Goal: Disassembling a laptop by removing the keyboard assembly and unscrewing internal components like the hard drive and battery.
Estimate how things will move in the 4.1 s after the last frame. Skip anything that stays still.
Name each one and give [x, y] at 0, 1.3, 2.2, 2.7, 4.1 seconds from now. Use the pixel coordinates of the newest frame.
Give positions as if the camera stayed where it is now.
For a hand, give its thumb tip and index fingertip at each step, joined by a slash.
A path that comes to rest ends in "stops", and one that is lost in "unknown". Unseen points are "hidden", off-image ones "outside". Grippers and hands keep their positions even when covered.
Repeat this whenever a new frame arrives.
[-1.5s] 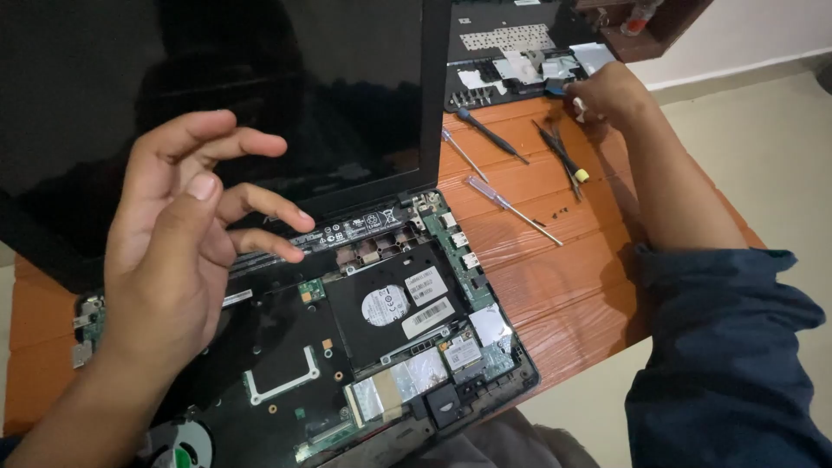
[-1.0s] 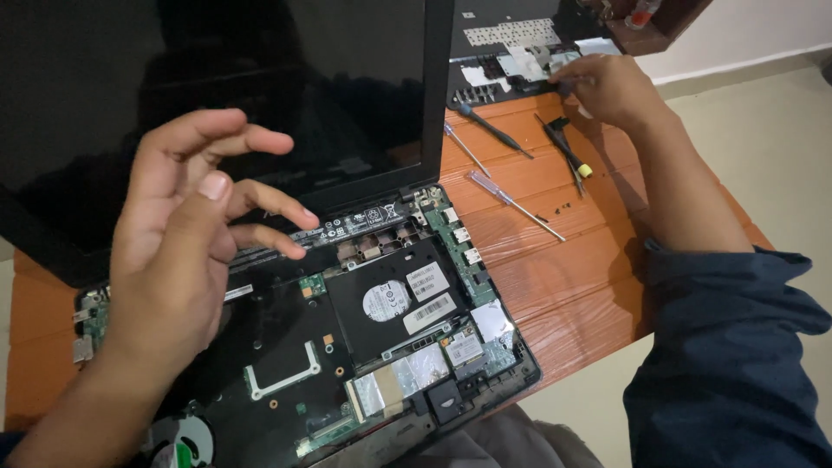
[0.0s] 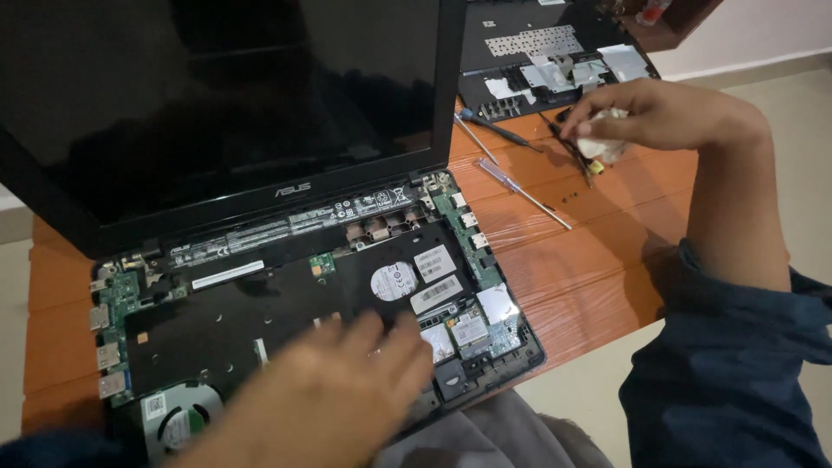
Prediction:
crumpled white tissue: [603, 138] [634, 148] stops
black screwdriver with blue cap: [502, 131] [478, 123] [518, 97] [651, 68] [515, 148]
left hand: [391, 379]/[410, 354] [304, 241]/[311, 216] [380, 337]/[364, 236] [374, 348]/[367, 239] [371, 347]/[399, 270]
right hand: [582, 132]/[565, 141] [497, 135]/[495, 124] [527, 103]/[521, 102] [675, 31]/[661, 32] [558, 114]/[552, 105]

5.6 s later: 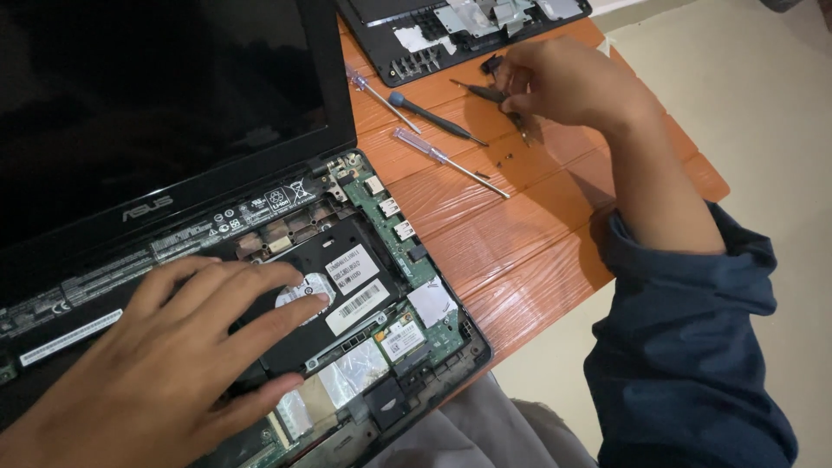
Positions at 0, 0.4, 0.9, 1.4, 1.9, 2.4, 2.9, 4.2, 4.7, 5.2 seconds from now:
black screwdriver with yellow cap: [491, 94] [521, 23] [559, 86] [519, 64] [482, 113] [405, 222] [371, 253] [422, 281] [438, 289] hidden
left hand: [291, 388]/[318, 309] [290, 387]/[322, 309] [290, 383]/[320, 309] [299, 392]/[322, 317] [327, 373]/[334, 296] [344, 300]/[356, 316] [354, 318]/[371, 300] [385, 329]/[408, 292] [386, 329]/[407, 295] [435, 306]/[456, 299]
right hand: [514, 101]/[508, 92] [547, 47]/[542, 40] [539, 63]/[525, 78] [519, 60]/[498, 38] [493, 93]/[469, 108] [419, 219]/[408, 142] [410, 252]/[392, 205] [461, 268]/[441, 261] [462, 285]/[446, 266] [472, 282]/[449, 301]

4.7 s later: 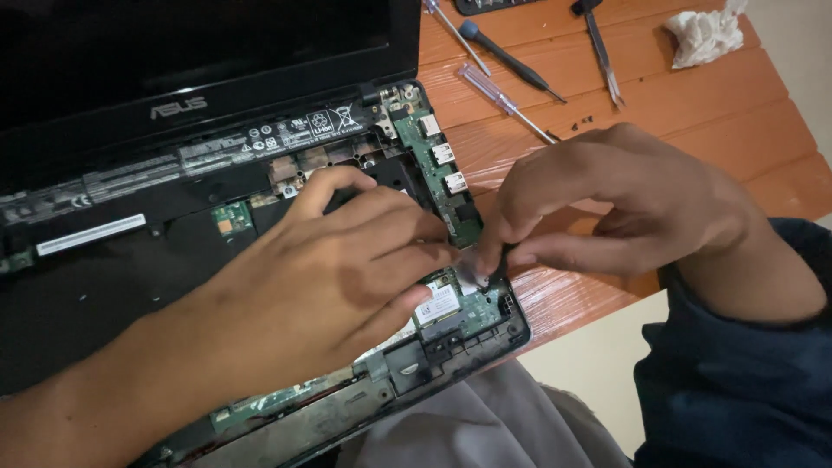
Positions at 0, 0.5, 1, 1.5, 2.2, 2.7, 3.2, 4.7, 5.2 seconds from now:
black screwdriver with yellow cap: [501, 264] hidden hidden hidden [527, 284] [528, 289] [524, 283] hidden [525, 292]
left hand: [419, 297]/[449, 262] [478, 281]/[503, 277] [504, 299]/[504, 282] [506, 295]/[513, 282] [531, 316]/[537, 286] [522, 306]/[528, 280] [517, 303]/[529, 282] [503, 290]/[523, 294] [521, 312]/[522, 299]
right hand: [521, 262]/[509, 237] [537, 261]/[506, 279] [568, 275]/[515, 303] [600, 271]/[519, 299] [553, 289]/[543, 296] [550, 313]/[549, 298] [583, 308]/[555, 280] [575, 278]/[528, 260] [505, 233]/[482, 232]

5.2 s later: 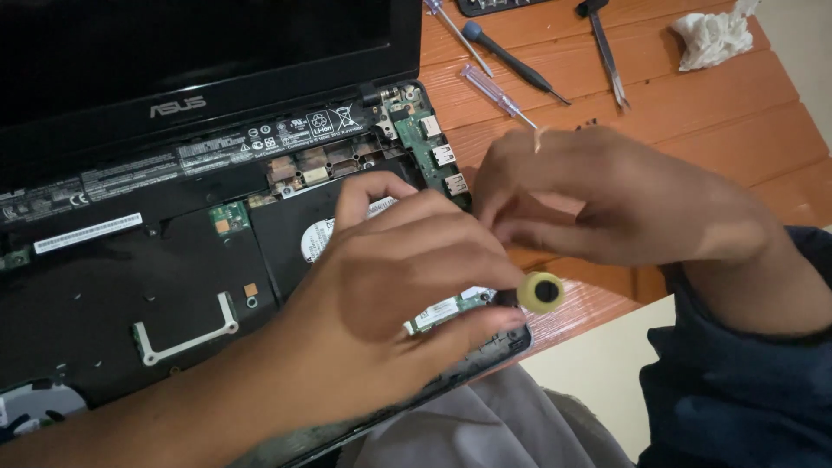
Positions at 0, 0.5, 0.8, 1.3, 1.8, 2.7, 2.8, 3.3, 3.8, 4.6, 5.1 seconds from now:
black screwdriver with yellow cap: [523, 295] [480, 232] [483, 236] [450, 201] [468, 213] [393, 224] [347, 215] [349, 252] [356, 267] [348, 288] [360, 293]
small black screw: hidden hidden hidden hidden [578, 105] [538, 121] [531, 123] [488, 140] stops
left hand: [518, 316]/[520, 302] [499, 263]/[494, 265] [497, 263]/[495, 253] [476, 235]/[477, 234] [480, 255]/[482, 243] [400, 285]/[348, 262] [382, 290]/[316, 271] [315, 306]/[300, 293] [320, 316]/[319, 307] [321, 320]/[339, 321] [340, 320]/[308, 342]
right hand: [504, 234]/[480, 234] [503, 296]/[498, 292] [488, 288]/[494, 295] [557, 177]/[543, 191] [593, 122]/[599, 110] [379, 273]/[364, 218] [329, 252]/[321, 228] [344, 271]/[314, 218] [354, 289]/[312, 219] [347, 311]/[276, 181] [341, 344]/[318, 283]

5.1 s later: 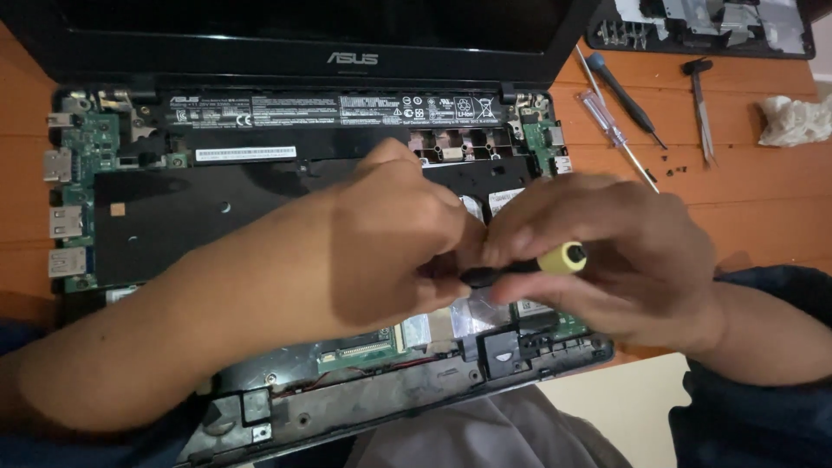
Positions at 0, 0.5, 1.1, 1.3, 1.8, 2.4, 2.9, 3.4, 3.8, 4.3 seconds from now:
black screwdriver with yellow cap: [517, 266] [516, 264] [513, 264] [512, 272] [511, 272] [508, 273] [505, 279] [510, 282] [501, 284] [508, 284]
left hand: [467, 291]/[432, 305] [444, 258]/[442, 311] [435, 275]/[466, 291] [468, 293]/[476, 273] [459, 285]/[461, 295] [481, 308]/[474, 284] [478, 309]/[476, 282] [474, 307]/[490, 283] [470, 297]/[500, 285] [476, 319]/[496, 289]
right hand: [501, 308]/[523, 244] [510, 270]/[504, 171] [504, 294]/[514, 241] [559, 262]/[493, 236] [496, 261]/[480, 245] [556, 308]/[515, 250] [568, 315]/[531, 256] [548, 289]/[537, 257] [565, 291]/[521, 277] [550, 296]/[528, 257]

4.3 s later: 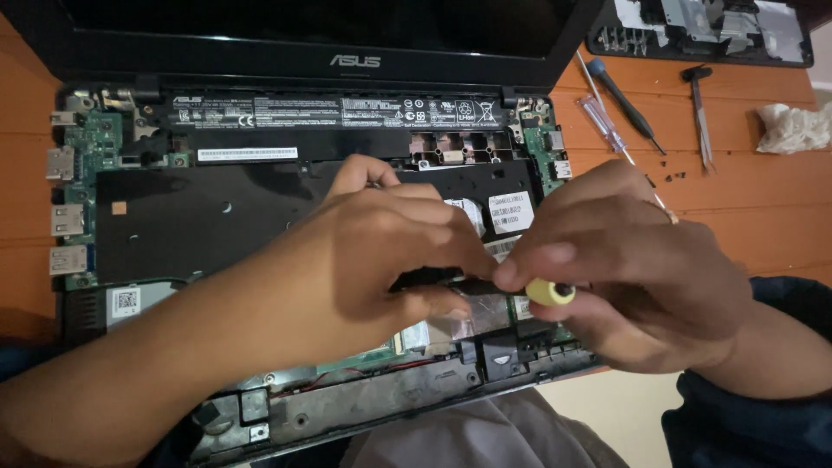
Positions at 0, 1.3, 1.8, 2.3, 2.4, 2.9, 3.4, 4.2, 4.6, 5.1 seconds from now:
black screwdriver with yellow cap: [507, 287] [522, 262] [406, 83] [406, 75] [410, 76] [412, 90] [448, 134] [452, 173] [592, 98] [601, 69]
left hand: [475, 321]/[495, 292] [497, 323]/[481, 288] [450, 149]/[438, 128] [447, 152]/[441, 128] [449, 159]/[445, 126] [443, 175]/[447, 147] [455, 195]/[481, 169] [450, 194]/[458, 175] [580, 132]/[570, 118] [466, 219]/[482, 172]
right hand: [549, 299]/[528, 261] [561, 239]/[553, 202] [438, 290]/[445, 285] [485, 280]/[465, 267] [548, 210]/[541, 214] [701, 158]/[690, 177] [711, 94]/[697, 84] [561, 224]/[520, 195] [570, 145]/[577, 70] [581, 97]/[616, 19]

